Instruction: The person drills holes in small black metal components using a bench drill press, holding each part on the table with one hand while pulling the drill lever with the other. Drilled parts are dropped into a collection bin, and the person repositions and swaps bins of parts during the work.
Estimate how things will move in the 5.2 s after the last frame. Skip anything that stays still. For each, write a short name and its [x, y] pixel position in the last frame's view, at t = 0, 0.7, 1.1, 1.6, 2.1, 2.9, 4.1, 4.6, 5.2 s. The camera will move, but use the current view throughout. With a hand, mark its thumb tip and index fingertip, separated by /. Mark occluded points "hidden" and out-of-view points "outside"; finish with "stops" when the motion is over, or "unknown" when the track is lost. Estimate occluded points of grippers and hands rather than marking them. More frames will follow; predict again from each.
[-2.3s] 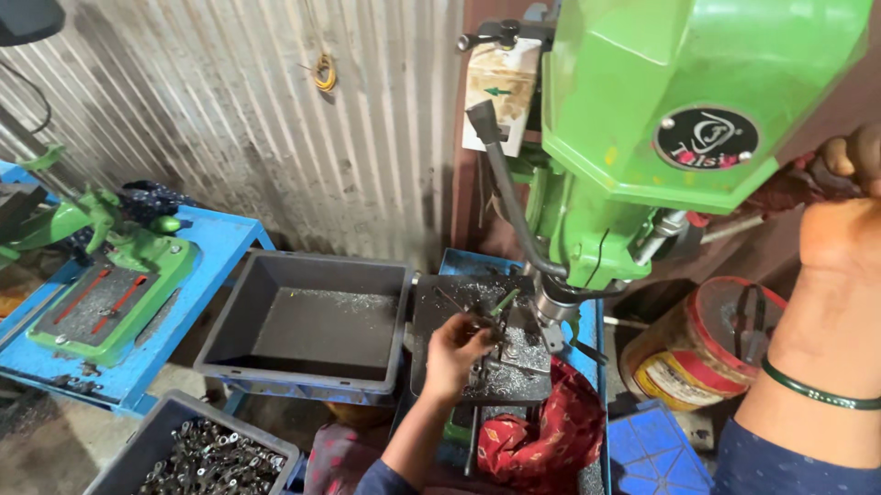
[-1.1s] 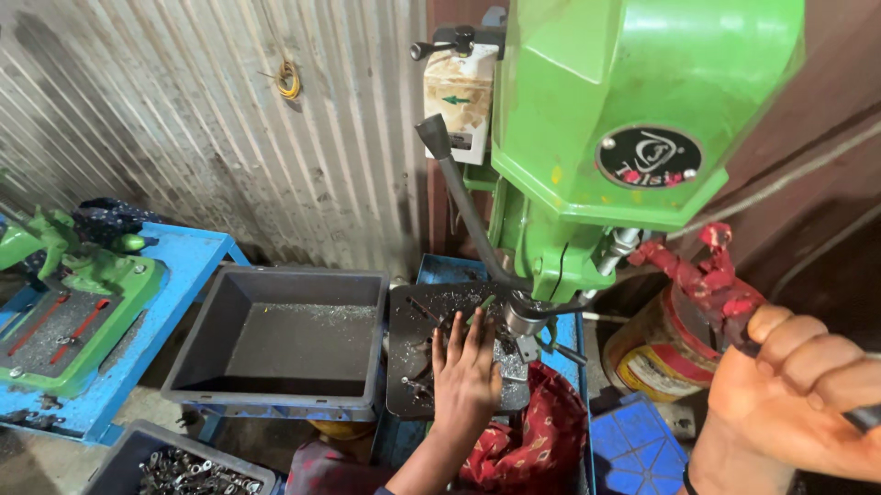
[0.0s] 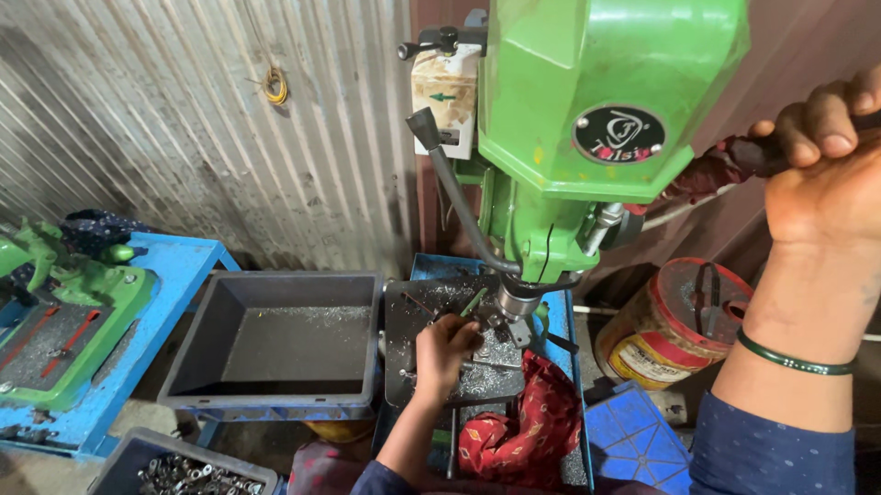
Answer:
drill press feed lever wrapped in red cloth: [750, 157] [748, 207] [716, 291] [729, 227] [732, 181] [742, 181] [710, 295] [739, 132] [734, 125]
small black metal eye part: [482, 327] [493, 324] [491, 324] [492, 325] [401, 323] [253, 319] stops
left hand: [478, 324]/[478, 327] [483, 326]/[488, 312] [480, 327]/[485, 312] [481, 326]/[485, 317] [409, 327]/[406, 306] [496, 326]/[479, 322] [469, 345]/[462, 305] [460, 306]/[462, 318] [491, 335]/[486, 323]
right hand: outside/[851, 140] outside/[859, 224] [861, 361]/[811, 369] [878, 261]/[826, 281] [850, 149]/[802, 182] outside/[817, 183] [859, 384]/[788, 369] outside/[827, 124] outside/[807, 104]

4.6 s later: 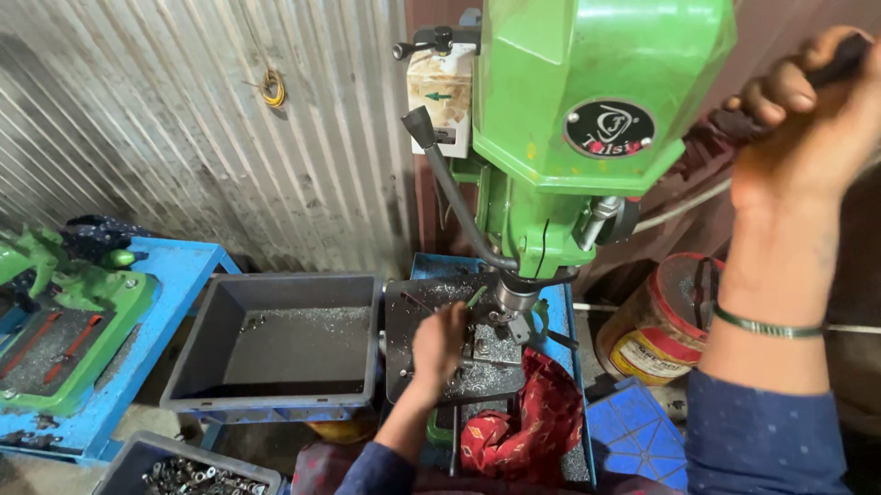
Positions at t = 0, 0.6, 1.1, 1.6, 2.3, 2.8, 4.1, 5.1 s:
drill press feed lever wrapped in red cloth: [732, 127] [727, 120] [721, 235] [707, 285] [730, 165] [731, 167] [706, 282] [714, 266]
small black metal eye part: [489, 322] [492, 327] [495, 322] [493, 319] [301, 326] stops
small black metal eye part: hidden hidden hidden hidden hidden [437, 311] [483, 317] [487, 320]
left hand: [459, 305]/[461, 316] [491, 332]/[485, 320] [488, 326]/[488, 313] [490, 327]/[486, 313] [392, 307]/[381, 296] [450, 313]/[437, 302] [472, 333]/[462, 304] [457, 305]/[446, 304]
right hand: outside/[819, 116] outside/[798, 97] outside/[820, 283] [847, 354]/[791, 361] [848, 116]/[827, 170] [871, 129]/[832, 169] [847, 357]/[778, 353] outside/[831, 346]

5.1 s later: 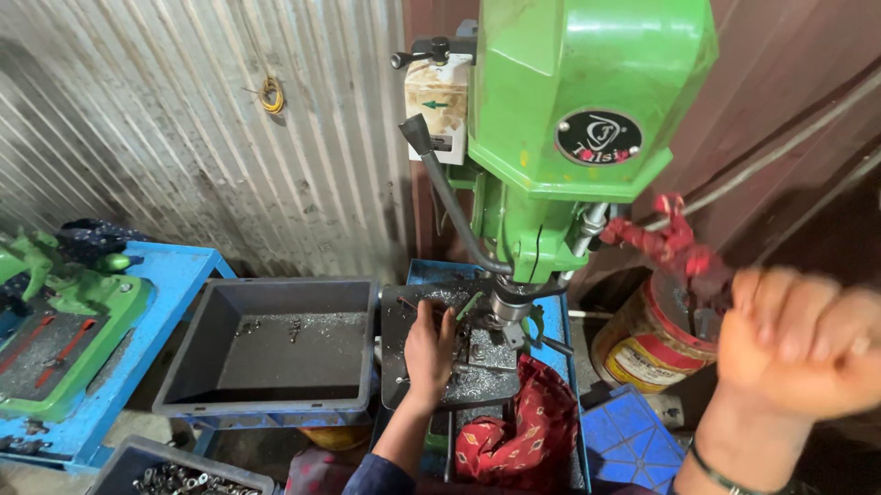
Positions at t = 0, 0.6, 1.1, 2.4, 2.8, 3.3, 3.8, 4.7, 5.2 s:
drill press feed lever wrapped in red cloth: [702, 271] [712, 220] [724, 157] [699, 286] [696, 285] [723, 178] [715, 185] [720, 187] [704, 254]
small black metal eye part: [482, 323] [482, 323] [482, 328] [487, 321] [489, 321] [428, 321] [264, 325] stops
small black metal eye part: hidden hidden hidden hidden hidden hidden [429, 343] [486, 328] [494, 333]
left hand: [452, 310]/[442, 309] [453, 307]/[447, 312] [477, 335]/[475, 324] [476, 330]/[480, 313] [475, 334]/[480, 312] [422, 322]/[435, 311] [427, 345]/[419, 334] [488, 335]/[478, 332] [493, 328]/[474, 317]
right hand: [875, 319]/[815, 348] [864, 224]/[822, 259] [874, 98]/[816, 140] [840, 368]/[787, 367] [834, 364]/[778, 369] [854, 142]/[826, 191] [852, 132]/[828, 198] [860, 157]/[817, 206] [876, 297]/[809, 315]

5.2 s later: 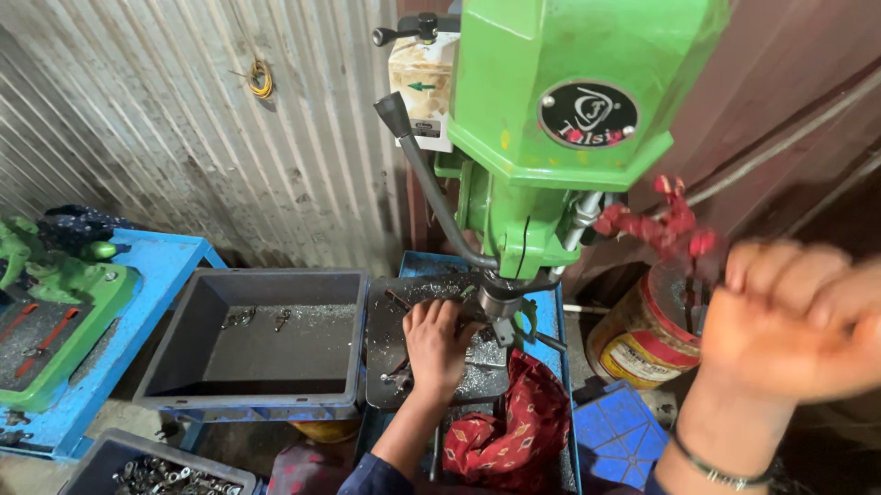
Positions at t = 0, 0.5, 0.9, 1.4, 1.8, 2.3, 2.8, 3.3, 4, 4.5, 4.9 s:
drill press feed lever wrapped in red cloth: [705, 250] [694, 283] [720, 190] [726, 150] [725, 156] [721, 158] [723, 179] [694, 282] [723, 167] stops
small black metal eye part: [483, 330] [474, 323] [469, 325] [458, 328] [473, 337] [470, 330] [473, 333] [472, 319] [423, 327] [182, 397] [182, 397]
left hand: [481, 325]/[461, 313] [464, 321]/[440, 298] [421, 314]/[412, 307] [453, 324]/[453, 324] [474, 340]/[466, 327] [475, 338]/[465, 327] [476, 329]/[469, 317] [472, 326]/[466, 315] [439, 325]/[437, 310] [439, 322]/[439, 304] [428, 327]/[426, 307]
right hand: outside/[817, 319] [841, 371]/[780, 371] outside/[838, 210] outside/[839, 127] outside/[834, 142] outside/[830, 140] outside/[842, 187] [844, 361]/[782, 369] [868, 115]/[841, 181] [859, 114]/[834, 177] [852, 114]/[842, 174]

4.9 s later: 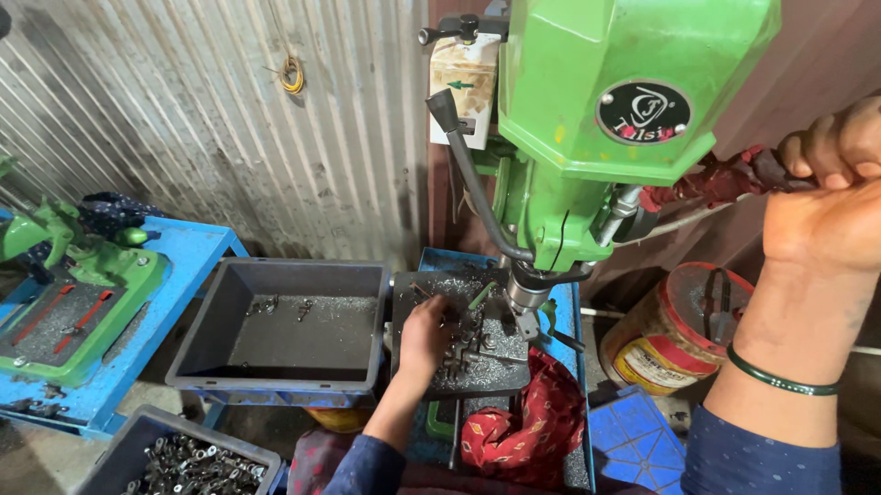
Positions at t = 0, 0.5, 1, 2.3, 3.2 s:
drill press feed lever wrapped in red cloth: [757, 172] [761, 171] [759, 173] [754, 154] [759, 165]
small black metal eye part: [449, 311] [493, 314] [501, 318] [498, 313] [484, 315]
left hand: [454, 318]/[452, 300] [503, 319]/[493, 307] [501, 337]/[500, 312] [489, 304]/[488, 325] [459, 302]/[459, 311]
right hand: outside/[880, 178] outside outside outside/[872, 145] outside

